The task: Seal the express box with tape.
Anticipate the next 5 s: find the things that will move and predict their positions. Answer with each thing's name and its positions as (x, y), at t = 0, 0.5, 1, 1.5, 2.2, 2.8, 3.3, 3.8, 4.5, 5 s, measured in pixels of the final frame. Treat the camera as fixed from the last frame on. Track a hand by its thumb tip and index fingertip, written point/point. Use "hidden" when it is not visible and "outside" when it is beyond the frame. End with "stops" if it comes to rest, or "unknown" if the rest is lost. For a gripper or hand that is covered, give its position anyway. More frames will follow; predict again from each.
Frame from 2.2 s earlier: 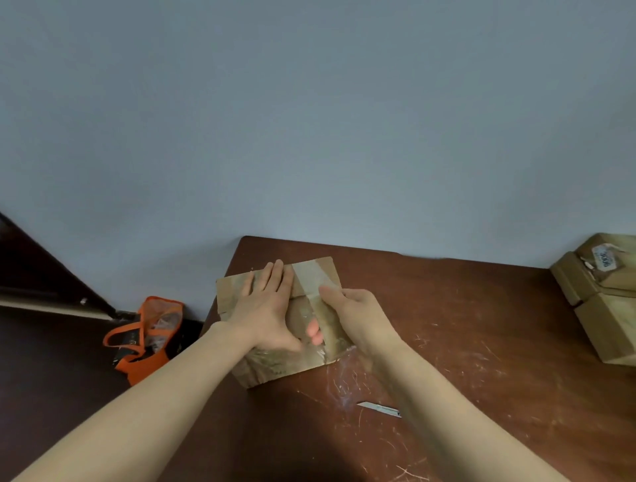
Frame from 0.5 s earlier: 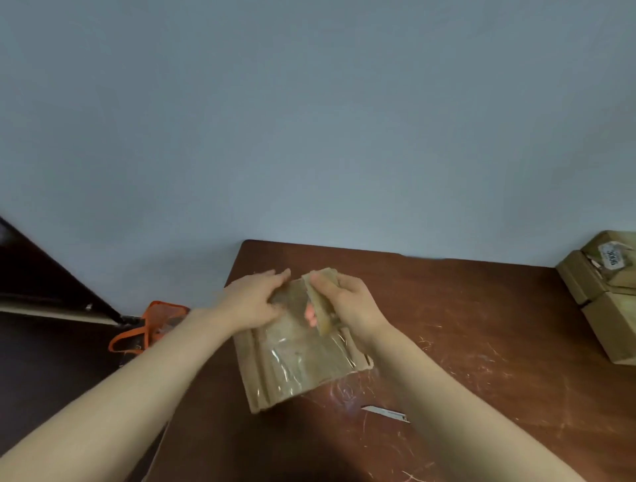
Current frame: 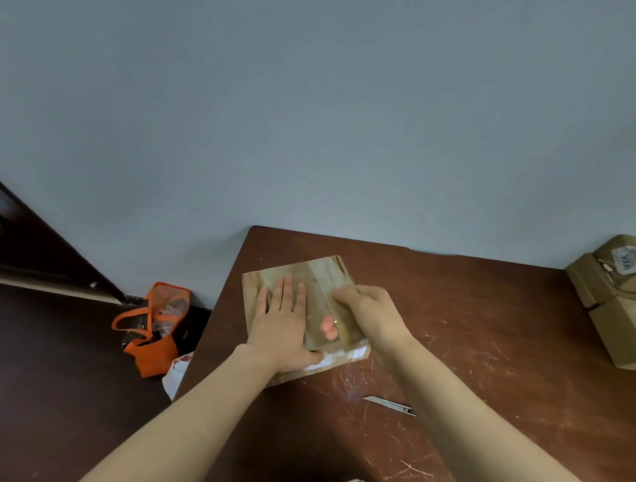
roll of packing tape: (347, 316) (353, 402) (341, 377) (345, 387) (336, 390) (338, 390) (339, 391) (335, 392) (328, 408) (325, 414)
metal utility knife: (396, 406) (396, 406) (396, 406) (396, 406) (396, 406) (431, 399) (378, 374) (407, 400) (432, 422) (448, 437)
left hand: (328, 346)/(300, 280) (333, 357)/(298, 280) (374, 271)/(328, 243) (368, 279)/(324, 251) (307, 298)/(319, 300) (333, 361)/(322, 359) (325, 357)/(331, 359) (320, 355)/(326, 361) (319, 366)/(324, 374) (306, 376)/(315, 388)
right hand: (335, 291)/(334, 315) (345, 359)/(342, 387) (349, 340)/(340, 359) (342, 351)/(340, 368) (395, 378)/(391, 379) (418, 393)/(415, 400) (398, 358)/(379, 360) (399, 389)/(398, 389) (335, 368)/(309, 319) (347, 353)/(313, 318)

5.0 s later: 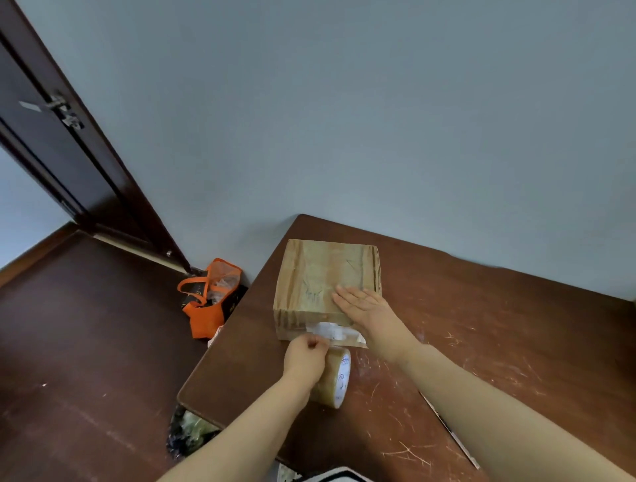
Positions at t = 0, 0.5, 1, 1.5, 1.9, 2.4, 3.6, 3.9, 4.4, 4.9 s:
roll of packing tape: (334, 378) (337, 380) (396, 371) (438, 339) (443, 319) (433, 309) (441, 303) (444, 306) (479, 345) (488, 381)
left hand: (322, 339)/(327, 350) (326, 341)/(332, 353) (402, 332)/(407, 334) (443, 317)/(449, 304) (449, 293)/(459, 284) (444, 260)/(458, 277) (453, 269)/(463, 270) (452, 270)/(460, 272) (431, 289)/(420, 258) (310, 284)/(280, 256)
right hand: (362, 329)/(335, 290) (356, 330)/(333, 287) (405, 343)/(407, 343) (460, 308)/(448, 311) (467, 287)/(453, 286) (463, 269)/(465, 256) (468, 272)/(456, 268) (488, 278)/(487, 262) (473, 364)/(470, 364) (390, 308)/(403, 298)

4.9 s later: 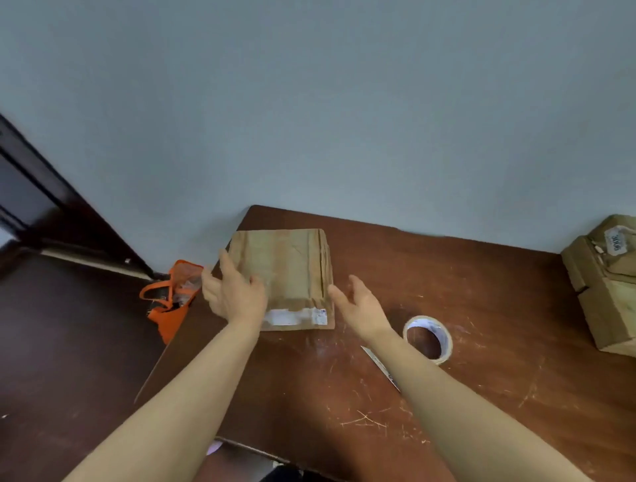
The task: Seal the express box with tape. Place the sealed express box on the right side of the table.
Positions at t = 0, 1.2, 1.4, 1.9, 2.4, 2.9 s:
taped square cardboard box: (279, 277) (594, 222) outside outside outside outside
left hand: (252, 274)/(218, 249) (546, 220)/(527, 219) outside/(606, 240) outside outside outside
right hand: (331, 287)/(347, 276) outside outside outside outside outside

